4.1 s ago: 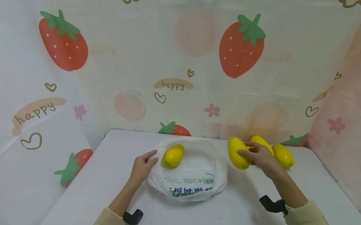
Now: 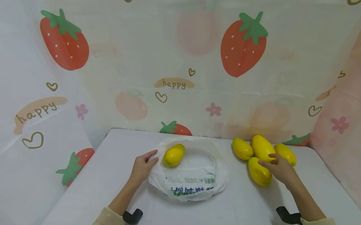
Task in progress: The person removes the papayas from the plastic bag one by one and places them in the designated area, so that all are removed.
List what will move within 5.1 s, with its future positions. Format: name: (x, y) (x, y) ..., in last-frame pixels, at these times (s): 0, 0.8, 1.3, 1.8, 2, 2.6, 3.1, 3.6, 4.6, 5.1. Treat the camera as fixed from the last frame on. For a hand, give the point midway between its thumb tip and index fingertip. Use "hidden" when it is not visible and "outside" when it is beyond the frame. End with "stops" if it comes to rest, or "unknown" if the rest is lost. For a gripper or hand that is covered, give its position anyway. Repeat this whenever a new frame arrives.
right hand: (256, 154) (246, 147) (234, 146) (222, 145) (216, 145) (203, 146) (192, 148) (186, 147) (177, 149) (175, 149)

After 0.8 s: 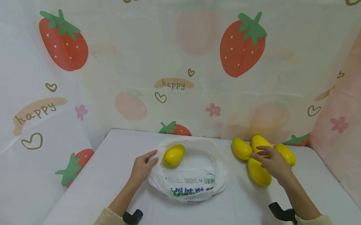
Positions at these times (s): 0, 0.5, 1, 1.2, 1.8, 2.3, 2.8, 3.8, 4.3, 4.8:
right hand: (246, 147) (234, 146) (221, 145) (216, 145) (202, 146) (192, 148) (185, 148) (177, 149) stops

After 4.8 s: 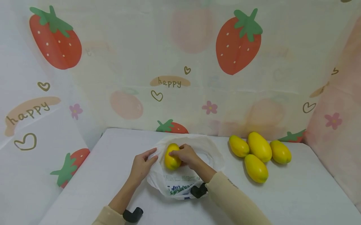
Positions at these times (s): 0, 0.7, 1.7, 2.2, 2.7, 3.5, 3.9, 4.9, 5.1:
yellow papaya: (173, 157) (178, 159) (182, 162) (185, 162) (189, 161) (191, 160) (194, 158) (204, 156) (207, 155)
right hand: (173, 149) (177, 152) (181, 154) (183, 153) (186, 152) (188, 152) (191, 150) (200, 147) (203, 146)

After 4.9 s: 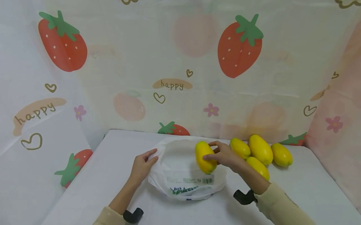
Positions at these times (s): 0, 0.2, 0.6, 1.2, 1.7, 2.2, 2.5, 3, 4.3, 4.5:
yellow papaya: (206, 157) (209, 157) (212, 155) (219, 153) (226, 150) (236, 148) (245, 147) (258, 148) (278, 161) (279, 164)
right hand: (202, 149) (204, 148) (209, 147) (214, 144) (221, 142) (231, 139) (239, 139) (251, 141) (271, 152) (271, 154)

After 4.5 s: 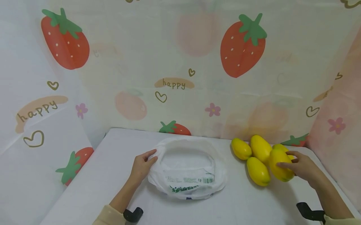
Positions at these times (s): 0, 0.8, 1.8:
yellow papaya: (281, 165) (283, 173) hidden
right hand: (273, 154) (272, 163) unknown

